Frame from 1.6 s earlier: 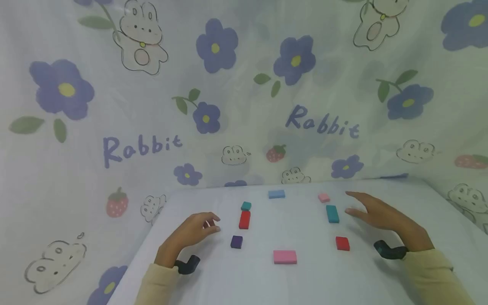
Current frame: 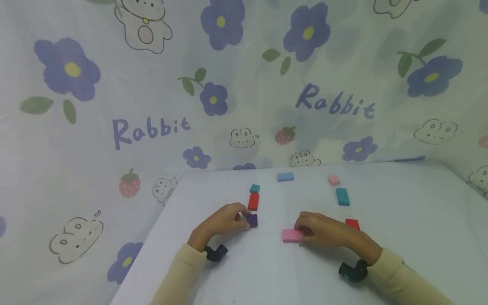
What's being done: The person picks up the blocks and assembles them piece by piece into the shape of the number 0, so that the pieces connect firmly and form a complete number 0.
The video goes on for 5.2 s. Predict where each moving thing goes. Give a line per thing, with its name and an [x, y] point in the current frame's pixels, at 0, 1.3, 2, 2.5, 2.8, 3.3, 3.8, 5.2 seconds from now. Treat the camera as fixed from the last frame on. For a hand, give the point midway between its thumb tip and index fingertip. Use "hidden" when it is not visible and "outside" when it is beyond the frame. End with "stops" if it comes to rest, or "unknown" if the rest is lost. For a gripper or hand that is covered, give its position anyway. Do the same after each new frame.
purple square block: [252, 220] [271, 228] stops
left hand: [241, 223] [261, 234] stops
right hand: [289, 240] [285, 243] [286, 242] [285, 242] [285, 241] [285, 242] [310, 225] [341, 225]

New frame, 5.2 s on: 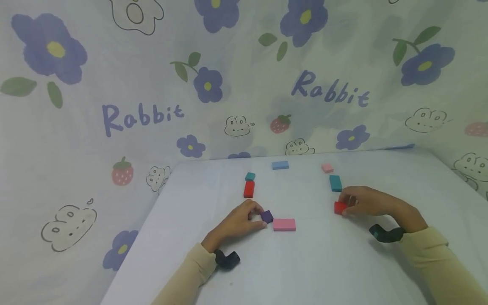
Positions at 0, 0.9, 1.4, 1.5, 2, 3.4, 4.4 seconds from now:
red square block: [340, 208] [307, 207] [301, 211] [300, 212] stops
right hand: [335, 212] [301, 210] [297, 215] [296, 215] [295, 216] [294, 219] [300, 212]

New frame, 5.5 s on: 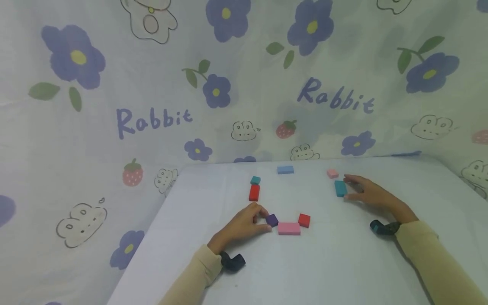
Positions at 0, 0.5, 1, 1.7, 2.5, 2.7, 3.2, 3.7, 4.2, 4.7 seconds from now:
teal rectangular block: [340, 188] [340, 188] [341, 188] [322, 190] [306, 199] [304, 199] [305, 202] stops
right hand: [338, 187] [336, 190] [337, 189] [317, 190] [301, 200] [300, 201] [302, 204] stops

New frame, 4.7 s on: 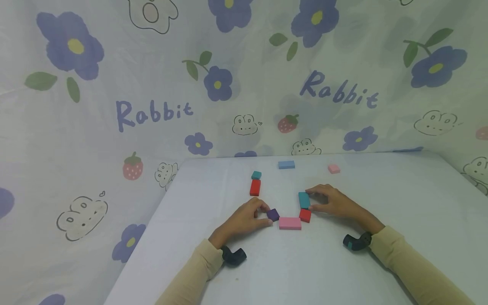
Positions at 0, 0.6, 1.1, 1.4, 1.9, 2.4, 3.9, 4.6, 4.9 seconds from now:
red rectangular block: [255, 187] [255, 187] [255, 187] [255, 187] [255, 187] [255, 187] [257, 190] [263, 191] [268, 195]
left hand: [263, 219] [263, 219] [263, 219] [262, 219] [245, 193] [240, 188] [246, 191] [252, 193] [256, 196]

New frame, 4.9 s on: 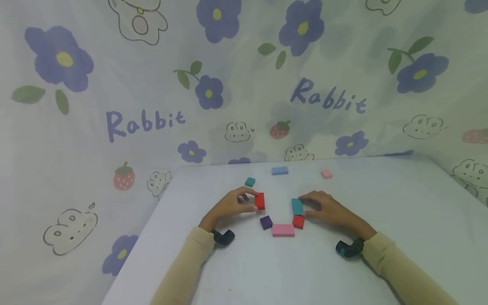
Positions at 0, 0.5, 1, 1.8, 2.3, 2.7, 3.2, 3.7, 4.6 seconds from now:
left hand: [249, 203] [253, 206] [254, 209] [254, 208] [254, 208] [254, 208] [253, 205] [249, 201] [234, 185]

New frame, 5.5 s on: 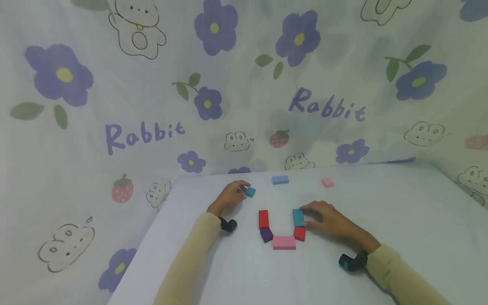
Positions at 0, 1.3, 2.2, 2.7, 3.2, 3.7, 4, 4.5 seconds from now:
teal square block: [250, 192] [256, 195] [265, 201] stops
left hand: [240, 192] [245, 195] [256, 202] [256, 204] [257, 203] [257, 201] [256, 206] [256, 212]

